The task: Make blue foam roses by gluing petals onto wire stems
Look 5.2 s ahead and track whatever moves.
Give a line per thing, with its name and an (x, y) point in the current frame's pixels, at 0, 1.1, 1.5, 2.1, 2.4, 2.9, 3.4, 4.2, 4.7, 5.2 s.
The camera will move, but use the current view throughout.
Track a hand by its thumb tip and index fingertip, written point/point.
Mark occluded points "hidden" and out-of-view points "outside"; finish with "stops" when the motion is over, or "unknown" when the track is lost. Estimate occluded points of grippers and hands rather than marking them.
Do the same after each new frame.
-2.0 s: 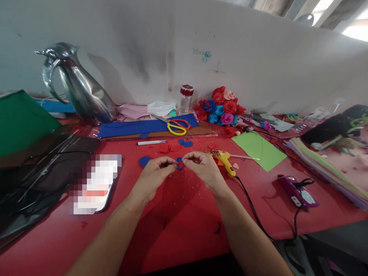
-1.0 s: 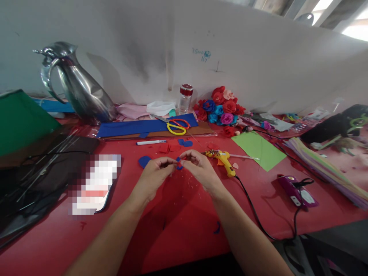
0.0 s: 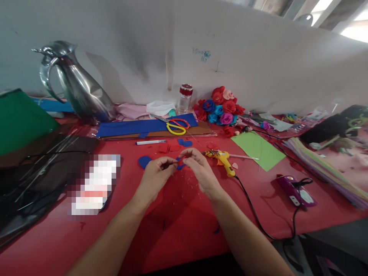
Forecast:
wire stem with red tip: (178, 163) (171, 158) stops
left hand: (179, 165)/(181, 164) (175, 157)/(173, 159) (175, 158)/(173, 160) (176, 158)/(174, 159) (176, 159)/(173, 161) (175, 160)/(170, 162) (175, 161)/(172, 160) (176, 164)/(168, 164) (173, 160)/(170, 160) (174, 159)/(173, 161)
right hand: (185, 159)/(183, 156) (170, 167)/(169, 169) (170, 168)/(169, 170) (171, 168)/(168, 170) (170, 168)/(168, 172) (169, 169)/(169, 174) (169, 170)/(170, 176) (167, 168)/(169, 175) (169, 166)/(170, 172) (169, 169)/(170, 171)

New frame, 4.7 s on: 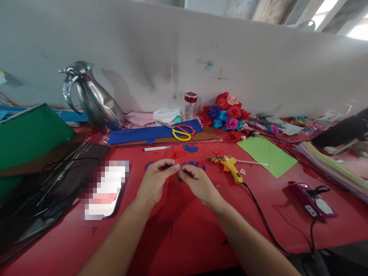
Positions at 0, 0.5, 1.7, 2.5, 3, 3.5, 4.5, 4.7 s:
wire stem with red tip: (178, 165) (177, 164) (177, 164) (173, 165) (177, 165) (175, 167) (170, 165) (172, 163)
left hand: (180, 166)/(177, 166) (181, 166)/(180, 167) (181, 166)/(176, 166) (173, 160)/(168, 164) (180, 165)/(178, 164) (178, 166)/(178, 161) (168, 156)/(163, 156) (175, 160)/(172, 159)
right hand: (176, 172)/(177, 178) (176, 175)/(176, 176) (175, 175)/(172, 176) (178, 172)/(175, 174) (176, 172)/(176, 174) (178, 171)/(176, 173) (182, 166)/(182, 173) (176, 174)/(175, 173)

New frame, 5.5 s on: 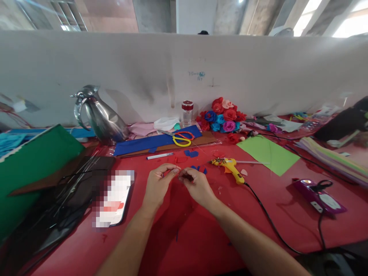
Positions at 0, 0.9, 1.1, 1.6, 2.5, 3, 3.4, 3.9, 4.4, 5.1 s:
wire stem with red tip: (178, 169) (150, 154) (163, 158) (162, 156) (173, 176) hidden hidden hidden hidden hidden
blue foam petal: hidden (187, 174) (187, 174) (187, 174) (180, 175) (180, 174) (178, 175) (170, 176) (171, 173) (157, 171)
blue foam petal: hidden (192, 170) (192, 170) (192, 170) (192, 170) (183, 172) (181, 174) (169, 179) (167, 178) (163, 177)
left hand: (178, 169)/(180, 170) (156, 156)/(153, 160) (165, 159)/(164, 164) (168, 162)/(169, 162) (175, 180)/(176, 179) (174, 176)/(174, 178) (172, 177)/(172, 180) (168, 170)/(172, 170) (181, 169)/(180, 170) (169, 161)/(165, 170)
right hand: (181, 178)/(178, 179) (164, 219)/(166, 215) (168, 213)/(173, 211) (183, 187)/(182, 186) (186, 177)/(185, 173) (190, 173)/(189, 173) (189, 173)/(188, 174) (193, 166)/(191, 167) (181, 175)/(181, 171) (187, 170)/(188, 177)

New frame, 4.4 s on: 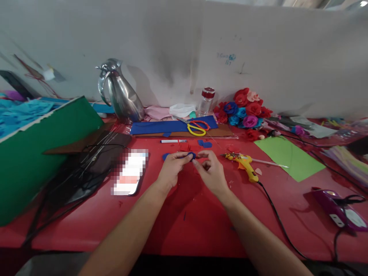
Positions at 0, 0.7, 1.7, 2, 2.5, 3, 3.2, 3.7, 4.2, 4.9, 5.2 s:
blue foam petal: (191, 156) (180, 151) (189, 159) (192, 160) (195, 160) (206, 154) (208, 152) (201, 155) (203, 154) (204, 156) (206, 159)
blue foam petal: (184, 161) (182, 160) hidden hidden hidden (190, 156) (200, 166) stops
left hand: (196, 156)/(194, 157) (185, 146)/(179, 154) (195, 156)/(189, 155) (196, 157)/(193, 158) (197, 158)/(197, 159) (190, 155)/(188, 157) (198, 159)/(197, 160) (200, 159)/(194, 158) (199, 160)/(193, 157) (198, 157)/(192, 154) (200, 158)/(194, 157)
right hand: (194, 161)/(195, 158) (201, 158)/(201, 165) (193, 163)/(193, 165) (194, 163)/(196, 166) (198, 161)/(200, 164) (209, 157)/(212, 160) (210, 156)/(213, 158) (200, 161)/(200, 164) (198, 157)/(197, 158) stops

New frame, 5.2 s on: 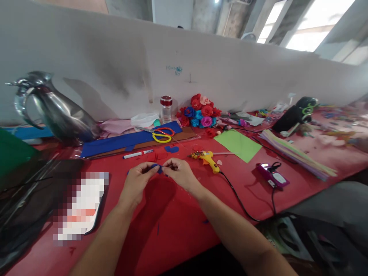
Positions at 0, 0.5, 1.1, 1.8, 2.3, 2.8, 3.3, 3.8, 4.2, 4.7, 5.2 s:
yellow hot glue gun: (208, 159) (208, 158) (190, 177) (179, 187) (181, 184) (183, 184) (198, 167) (212, 157) stops
wire stem with red tip: hidden hidden hidden hidden hidden hidden hidden hidden hidden (152, 163) (164, 166)
blue foam petal: (159, 169) (161, 182) (159, 189) (158, 189) (159, 189) (160, 189) (158, 189) (159, 180) (160, 180) (167, 162) (167, 161)
left hand: (163, 167)/(159, 168) (164, 179)/(160, 178) (159, 185)/(159, 184) (158, 186)/(158, 185) (158, 186)/(159, 187) (157, 186)/(160, 186) (156, 185)/(158, 185) (157, 176)/(158, 175) (157, 177)/(157, 174) (152, 160)/(154, 166) (164, 167)/(165, 171)
right hand: (163, 168)/(164, 169) (209, 165)/(212, 164) (185, 190)/(189, 191) (175, 195)/(188, 202) (176, 193)/(184, 198) (179, 192)/(191, 199) (193, 171)/(202, 179) (186, 162)/(184, 163) (161, 177)/(157, 179) (169, 160)/(168, 161) (169, 157)/(169, 160)

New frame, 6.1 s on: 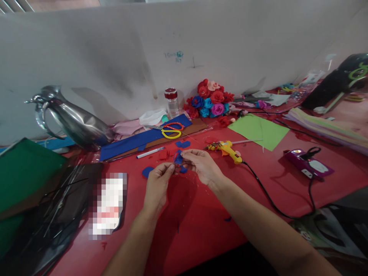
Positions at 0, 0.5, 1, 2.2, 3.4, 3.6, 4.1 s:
wire stem with red tip: (175, 160) (175, 159) (176, 159) (168, 159) (165, 163) stops
blue foam petal: (179, 158) (178, 158) (178, 158) (169, 154) (166, 160) stops
left hand: (176, 166)/(177, 167) (175, 166)/(177, 168) (177, 165)/(177, 166) (172, 163)/(167, 162) (167, 162)/(165, 162) (165, 160)/(166, 155) (167, 162)/(167, 164)
right hand: (179, 153)/(181, 156) (179, 154)/(181, 155) (178, 155)/(181, 156) (168, 171)/(165, 172) (167, 177)/(165, 177) (167, 176)/(166, 178) (168, 176)/(167, 176)

